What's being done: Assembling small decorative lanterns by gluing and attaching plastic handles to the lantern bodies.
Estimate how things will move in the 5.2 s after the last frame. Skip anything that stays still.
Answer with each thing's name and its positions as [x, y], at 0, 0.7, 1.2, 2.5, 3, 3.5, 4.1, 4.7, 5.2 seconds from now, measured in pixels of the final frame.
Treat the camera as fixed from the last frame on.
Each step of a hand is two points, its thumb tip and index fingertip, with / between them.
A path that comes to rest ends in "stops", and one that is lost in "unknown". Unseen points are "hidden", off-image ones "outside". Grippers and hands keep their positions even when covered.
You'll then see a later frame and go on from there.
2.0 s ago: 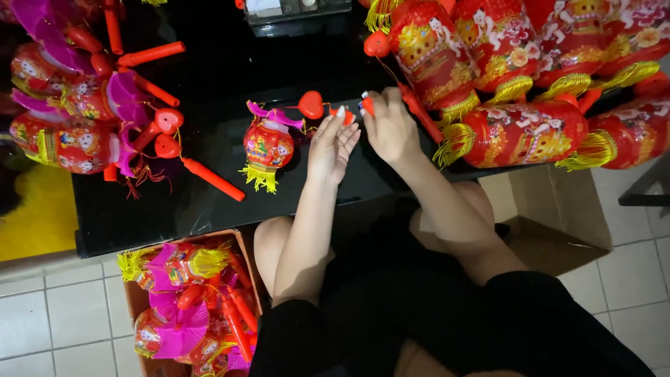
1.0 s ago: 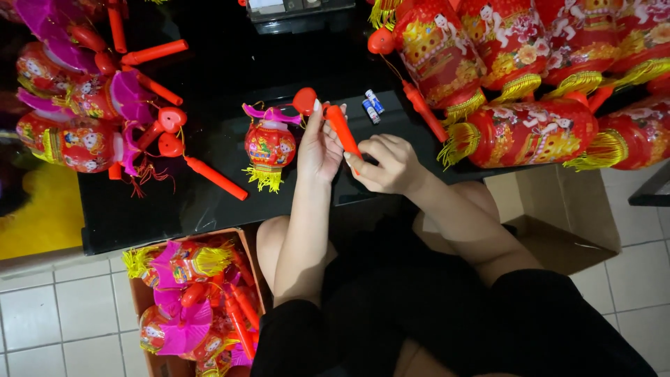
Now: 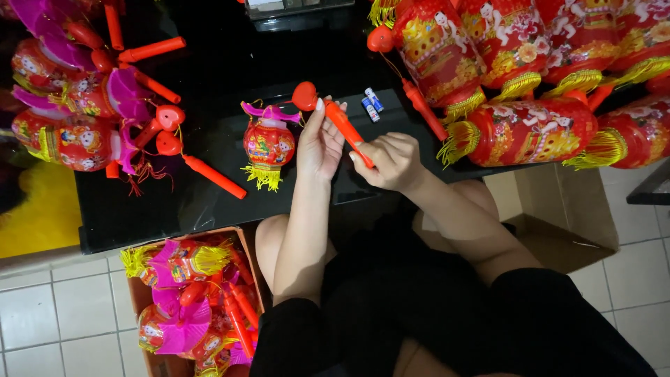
red plastic handle tube: [349, 133] [354, 134] [358, 132] [366, 121] [363, 126] [367, 129] [362, 123] stops
left hand: [322, 104]/[330, 99] [327, 106]/[334, 99] [329, 107]/[332, 99] [336, 110]/[335, 92] [338, 112]/[337, 94] [343, 113]/[340, 93] [340, 110]/[336, 93] [347, 111]/[342, 94] [348, 111]/[344, 100]
right hand: [355, 150]/[359, 145] [358, 142]/[360, 133] [353, 135]/[362, 128] [360, 132]/[366, 115] [372, 117]/[362, 123] [364, 133]/[358, 124] [355, 133]/[360, 116] [359, 125]/[358, 120] [354, 129]/[356, 109]

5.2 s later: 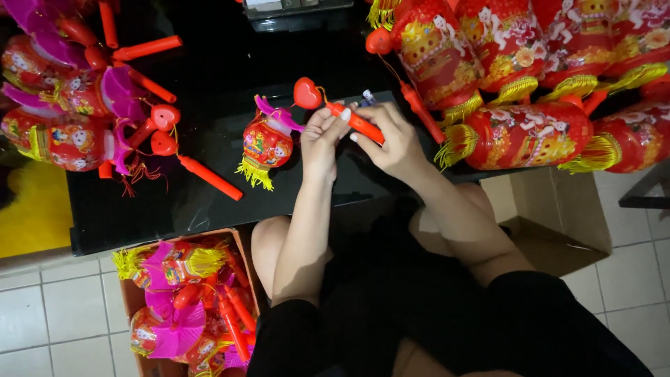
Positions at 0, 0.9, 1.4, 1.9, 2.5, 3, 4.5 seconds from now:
small red lantern with pink roof: [268, 142] [268, 142] [300, 133] [296, 129] [126, 330] [151, 359] [151, 359]
red plastic handle tube: [362, 126] [368, 134] [352, 119] [335, 141] [163, 292] [232, 321] [232, 321]
small red lantern with pink roof and handle: [69, 141] [69, 141] [69, 141] hidden hidden hidden [32, 163]
left hand: [348, 114]/[343, 102] [347, 116]/[344, 97] [320, 153]/[270, 100] unknown
right hand: [353, 132]/[356, 112] [363, 122]/[356, 131] [351, 126]/[340, 116] [347, 104]/[337, 94] [189, 285]/[203, 268] [216, 311]/[197, 281] [307, 192]/[320, 137]

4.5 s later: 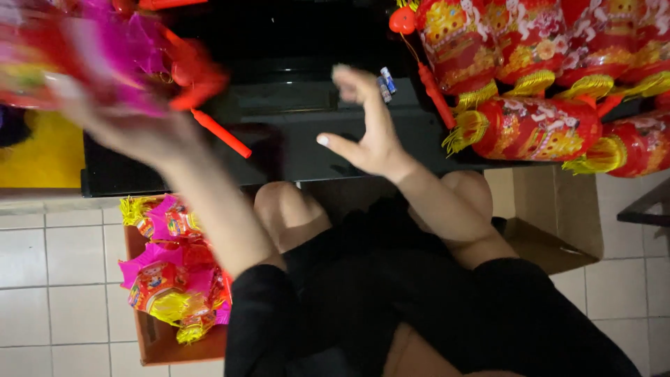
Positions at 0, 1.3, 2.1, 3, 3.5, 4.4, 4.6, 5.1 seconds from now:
small red lantern with pink roof and handle: [68, 63] [332, 83] [341, 84] [330, 103] [320, 93] [345, 120] [330, 116] [303, 105]
left hand: [80, 87]/[45, 69] [273, 75]/[288, 75] [326, 104]/[316, 84] [348, 131]/[327, 80] [316, 109]/[302, 70] [345, 117]/[343, 94] [329, 109]/[322, 87] [279, 87]/[286, 81]
right hand: [320, 136]/[339, 79] [354, 121]/[375, 51] [361, 122]/[380, 49] [367, 124]/[371, 68] [393, 81]/[384, 69] [407, 75]/[398, 85] [386, 103]/[382, 88] [397, 95]/[383, 91]

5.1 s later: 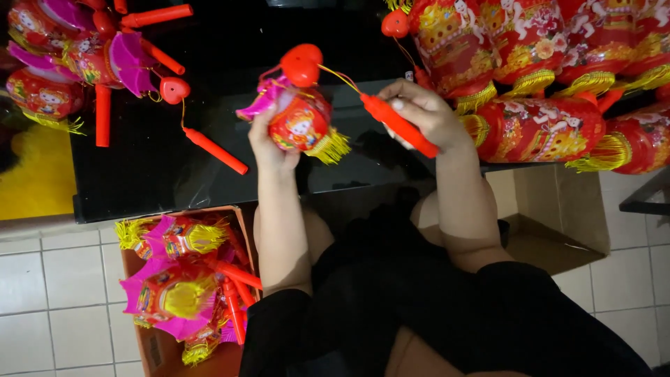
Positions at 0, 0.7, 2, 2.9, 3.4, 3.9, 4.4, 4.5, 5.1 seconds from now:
small red lantern with pink roof and handle: [298, 119] [311, 123] [312, 124] [321, 122] [324, 120] [325, 117] [319, 118] [319, 120] [331, 131]
left hand: [272, 103]/[279, 95] [290, 108]/[300, 95] [292, 102]/[305, 91] [301, 101]/[311, 95] [305, 105]/[315, 88] [305, 105]/[313, 85] [297, 102]/[312, 85] [298, 103]/[314, 87] [314, 131]/[323, 98]
right hand: [395, 104]/[380, 100] [382, 95]/[371, 93] [401, 76]/[401, 60] [381, 92]/[365, 107] [382, 89]/[368, 109] [375, 99]/[368, 119] [386, 86]/[380, 116] [389, 85]/[381, 114] [387, 93]/[375, 110]

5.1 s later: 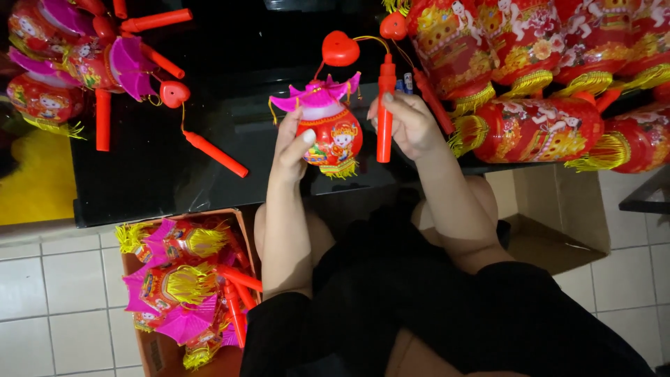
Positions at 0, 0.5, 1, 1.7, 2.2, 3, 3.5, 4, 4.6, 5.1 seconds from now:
small red lantern with pink roof and handle: [330, 134] [327, 130] [328, 129] [325, 125] [326, 123] [338, 124] [351, 126] [337, 105] [342, 107] [311, 126]
left hand: [314, 134]/[322, 101] [307, 124]/[320, 96] [308, 116]/[324, 95] [307, 111]/[322, 96] [308, 110]/[320, 94] [322, 117]/[329, 97] [336, 123]/[339, 101] [357, 137]/[326, 96] [355, 151]/[316, 105] [320, 127]/[297, 119]
right hand: [386, 96]/[373, 113] [385, 94]/[374, 113] [381, 95]/[369, 112] [396, 85]/[386, 97] [407, 68]/[391, 80] [391, 90]/[379, 96] [385, 92]/[374, 91] [383, 104]/[388, 93] [387, 104]/[391, 87] [392, 92]/[383, 81]

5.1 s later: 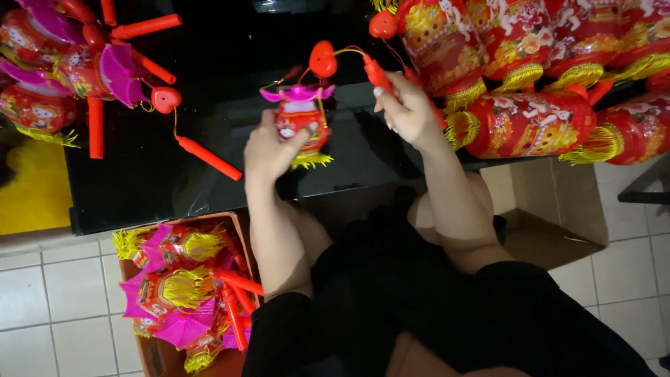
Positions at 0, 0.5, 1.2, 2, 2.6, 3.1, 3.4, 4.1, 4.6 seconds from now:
small red lantern with pink roof and handle: [301, 126] [272, 119] [245, 137] stops
left hand: [310, 127]/[288, 119] [287, 105]/[274, 98] [324, 95]/[332, 86] [313, 93]/[321, 83] [312, 94]/[319, 85] stops
right hand: [381, 89]/[372, 79] [373, 98]/[365, 96] [367, 118]/[362, 126] [372, 101]/[374, 95] [373, 100]/[377, 90] [376, 94]/[376, 82] [371, 97]/[369, 96] [367, 109]/[368, 96] [372, 101]/[369, 85]

